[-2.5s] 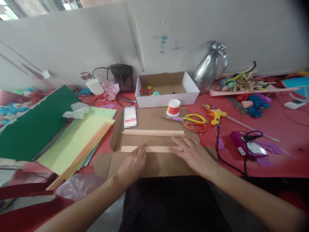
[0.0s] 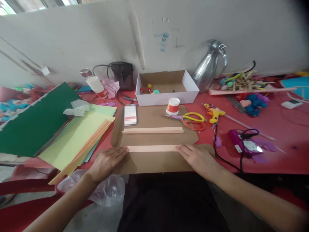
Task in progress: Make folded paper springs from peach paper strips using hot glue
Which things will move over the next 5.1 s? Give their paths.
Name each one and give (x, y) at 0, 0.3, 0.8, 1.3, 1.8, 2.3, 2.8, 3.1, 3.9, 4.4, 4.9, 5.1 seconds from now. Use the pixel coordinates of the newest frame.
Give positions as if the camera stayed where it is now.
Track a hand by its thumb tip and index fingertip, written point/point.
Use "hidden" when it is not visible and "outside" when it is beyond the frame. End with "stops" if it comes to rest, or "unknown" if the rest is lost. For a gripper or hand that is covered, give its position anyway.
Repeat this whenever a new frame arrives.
peach paper strip: (152, 148) (146, 149) (149, 151) (150, 148) (153, 148) (153, 148) (153, 148) (153, 148) (153, 148) (148, 139) (154, 127) (146, 118)
peach paper strip: (153, 130) (153, 130) (153, 130) (153, 130) (152, 130) (151, 131) (149, 128) (154, 138) (142, 134) (151, 129) (185, 119) (181, 115)
left hand: (119, 157)/(129, 152) (167, 159)/(171, 145) (143, 163)/(150, 149) (132, 162)/(134, 150) (151, 129)/(152, 130) (151, 129)/(149, 129) (145, 128)/(143, 131) (140, 141)/(138, 147) (137, 151)/(138, 151) (157, 152)/(155, 149) (171, 139)/(169, 138) (170, 136)/(168, 132)
right hand: (188, 153)/(176, 148) (188, 155)/(174, 149) (180, 162)/(172, 153) (180, 153)/(173, 146) (170, 130)/(170, 129) (170, 130)/(172, 128) (177, 124)/(177, 127) (182, 126)/(181, 128) (172, 132)/(172, 130) (181, 144)/(182, 145) (170, 141)/(168, 138) (168, 140)/(164, 135)

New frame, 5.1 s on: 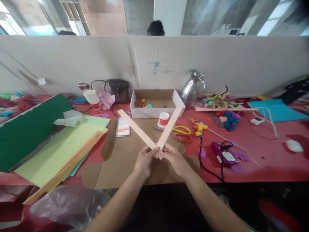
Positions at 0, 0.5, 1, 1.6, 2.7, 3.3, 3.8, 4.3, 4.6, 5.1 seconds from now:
peach paper strip: (139, 131) (123, 148) (155, 137) (150, 133) (147, 129) stops
peach paper strip: (169, 129) (172, 122) (146, 127) (155, 123) (149, 121) (157, 124) (148, 124) (150, 123) (149, 124) (151, 126)
yellow hot glue gun: (200, 127) (200, 127) (200, 127) (200, 127) (204, 117) (198, 131) (193, 128) (196, 130) (190, 132) (195, 131)
left hand: (160, 148)/(159, 144) (153, 149)/(153, 148) (152, 147)/(151, 149) (157, 141)/(156, 141) (154, 136)/(154, 137) (164, 142)/(159, 142) (154, 141)/(154, 144) (154, 141)/(154, 144) (154, 141)/(153, 145) (152, 142)/(151, 136)
right hand: (158, 151)/(155, 146) (156, 147)/(155, 145) (161, 153)/(159, 150) (162, 155)/(160, 154) (195, 119)/(194, 118) (193, 139)/(193, 136) (193, 137)/(190, 131) (192, 137)/(191, 131) (190, 140)/(190, 130) (191, 139)/(190, 135)

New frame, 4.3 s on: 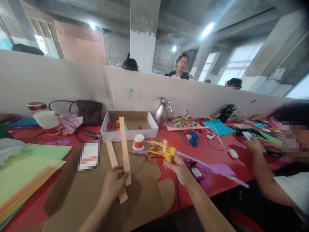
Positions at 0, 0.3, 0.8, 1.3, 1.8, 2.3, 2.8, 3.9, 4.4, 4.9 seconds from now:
peach paper strip: (125, 150) (123, 151) (126, 152) (128, 156) stops
yellow hot glue gun: (168, 153) (164, 156) (167, 155) (170, 155) (168, 164) (163, 165) (157, 164) (155, 164) (160, 161) (157, 167)
left hand: (128, 171)/(128, 175) (128, 172)/(128, 177) (127, 172)/(125, 166) (129, 153)/(133, 150) (152, 158)/(154, 158) (155, 154)/(157, 156) (135, 153)/(136, 154) unknown
right hand: (165, 161)/(164, 155) (164, 165)/(164, 154) (165, 163)/(164, 159) (168, 161)/(168, 166) (168, 174)/(163, 171) (163, 175)/(156, 171) (158, 174)/(153, 171) (162, 162)/(157, 175) (163, 166)/(156, 164) (160, 167)/(154, 171)

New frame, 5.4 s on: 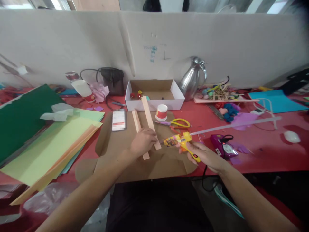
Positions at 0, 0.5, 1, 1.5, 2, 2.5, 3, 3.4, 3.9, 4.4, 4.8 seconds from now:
yellow hot glue gun: (184, 140) (174, 142) (173, 141) (174, 141) (174, 141) (174, 140) (170, 141) stops
right hand: (185, 143)/(178, 148) (176, 145)/(177, 154) (176, 144)/(176, 153) (177, 144)/(179, 152) (175, 145)/(175, 149) (175, 145)/(176, 149) (174, 145)/(171, 146) (174, 144)/(169, 142) (173, 145)/(169, 144) (173, 144)/(171, 146) (172, 144)/(171, 146)

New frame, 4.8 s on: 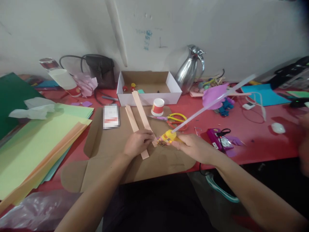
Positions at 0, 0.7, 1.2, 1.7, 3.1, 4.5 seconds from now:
yellow hot glue gun: (169, 137) (169, 137) (168, 138) (171, 139) (182, 123) (186, 136)
right hand: (171, 142)/(169, 143) (172, 141)/(170, 145) (171, 142)/(169, 144) (174, 141)/(177, 152) (185, 126)/(185, 125) unknown

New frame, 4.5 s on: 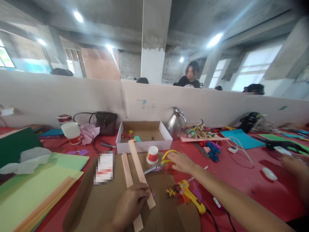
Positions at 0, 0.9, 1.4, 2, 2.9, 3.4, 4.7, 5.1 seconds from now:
peach paper strip: (141, 173) (142, 172) (143, 169) (142, 169) (141, 167) (136, 160) (136, 157) (136, 157)
yellow hot glue gun: (186, 191) (186, 191) (186, 191) (185, 190) (181, 187) (184, 176) (168, 186) (167, 186)
left hand: (147, 194)/(152, 199) (148, 194)/(153, 196) (149, 194)/(152, 193) (149, 192)/(153, 196) (148, 189)/(146, 176) (146, 180)/(149, 174) (146, 183)/(150, 175) (146, 184)/(149, 175)

